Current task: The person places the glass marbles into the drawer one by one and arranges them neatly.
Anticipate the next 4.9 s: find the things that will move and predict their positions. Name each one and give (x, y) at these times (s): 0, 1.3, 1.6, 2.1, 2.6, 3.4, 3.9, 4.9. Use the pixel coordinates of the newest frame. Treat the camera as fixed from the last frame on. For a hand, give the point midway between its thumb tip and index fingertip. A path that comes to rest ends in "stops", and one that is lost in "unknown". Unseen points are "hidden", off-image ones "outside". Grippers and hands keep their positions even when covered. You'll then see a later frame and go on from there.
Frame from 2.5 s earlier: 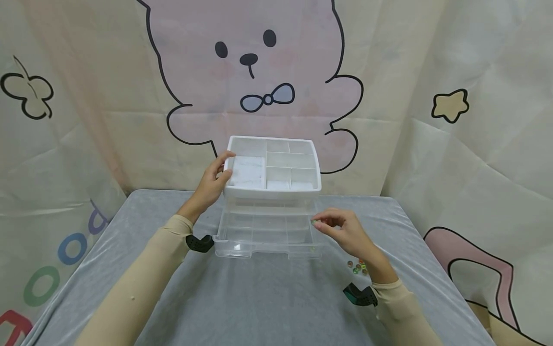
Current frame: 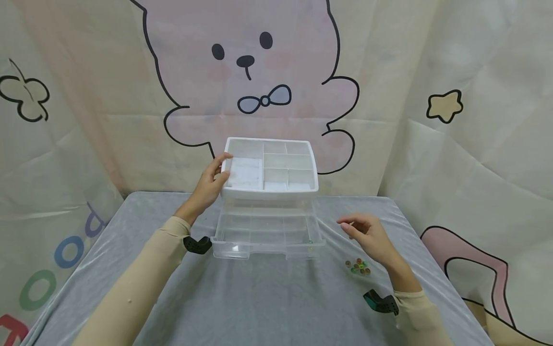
green glass marble: (347, 262) (347, 262) (347, 262) (347, 262) (347, 262) (348, 255) (347, 248) (340, 237)
right hand: (345, 226) (353, 257) (354, 262) (353, 265) (350, 265) (354, 257) (351, 250) (344, 240)

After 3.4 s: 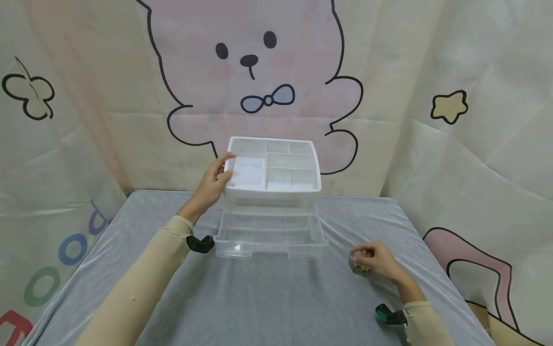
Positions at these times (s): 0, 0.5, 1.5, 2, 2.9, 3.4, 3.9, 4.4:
green glass marble: (351, 256) (349, 249) (343, 237) (339, 231) (330, 229) (321, 229) (312, 228) (309, 227)
right hand: (356, 258) (353, 251) (347, 240) (343, 235) (335, 232) (324, 233) (316, 231) (311, 230)

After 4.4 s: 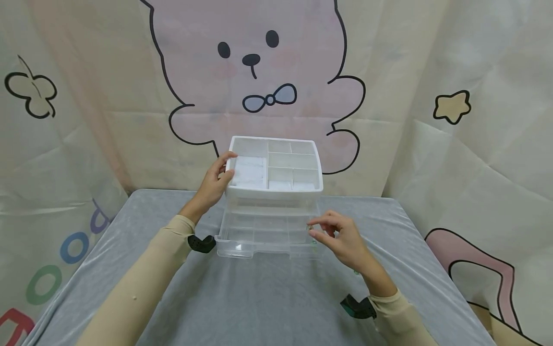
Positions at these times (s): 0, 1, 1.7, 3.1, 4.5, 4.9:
green glass marble: (310, 227) (314, 244) stops
right hand: (313, 230) (329, 224) (344, 228) (364, 250) (371, 266) (370, 266)

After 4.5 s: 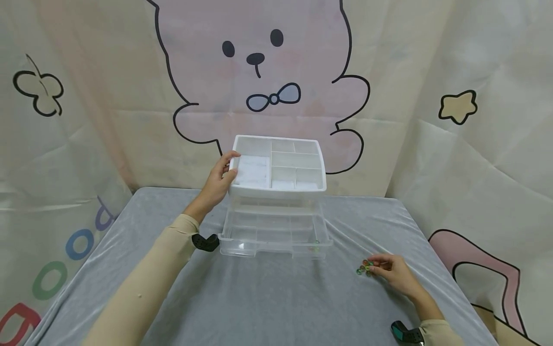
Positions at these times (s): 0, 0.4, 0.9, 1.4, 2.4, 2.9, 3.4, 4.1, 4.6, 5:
bright green glass marble: (371, 264) (371, 264) (370, 264) (371, 262) (374, 260) (376, 255) (368, 249) (356, 244) (349, 240) (344, 234)
right hand: (374, 266) (373, 266) (374, 265) (375, 266) (379, 263) (381, 257) (375, 251) (361, 248) (356, 244) (351, 238)

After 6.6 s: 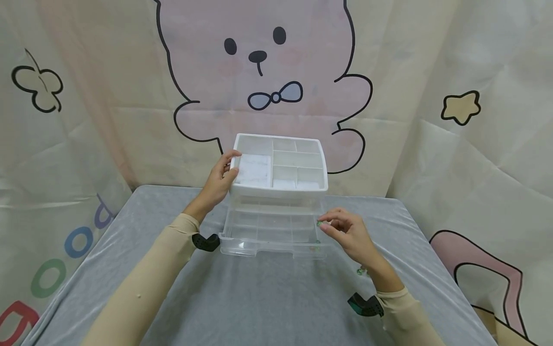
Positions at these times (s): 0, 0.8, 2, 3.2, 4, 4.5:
bright green glass marble: (319, 223) (316, 238) stops
right hand: (325, 225) (337, 223) (362, 240) (381, 271) stops

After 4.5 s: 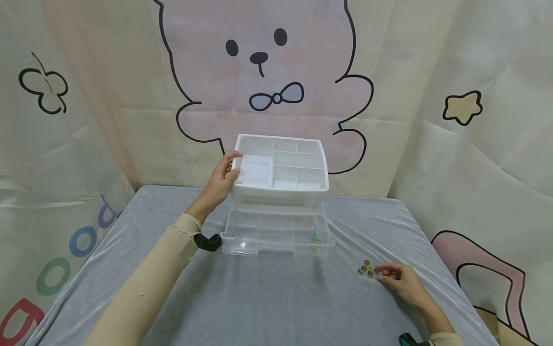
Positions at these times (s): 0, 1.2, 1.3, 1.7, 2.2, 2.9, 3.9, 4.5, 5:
dark amber glass marble: (377, 272) (376, 270) (376, 270) (376, 269) (377, 262) (364, 250) (349, 233) (340, 225) (332, 222)
right hand: (382, 275) (381, 273) (381, 273) (381, 273) (383, 266) (369, 254) (356, 237) (346, 230) (338, 226)

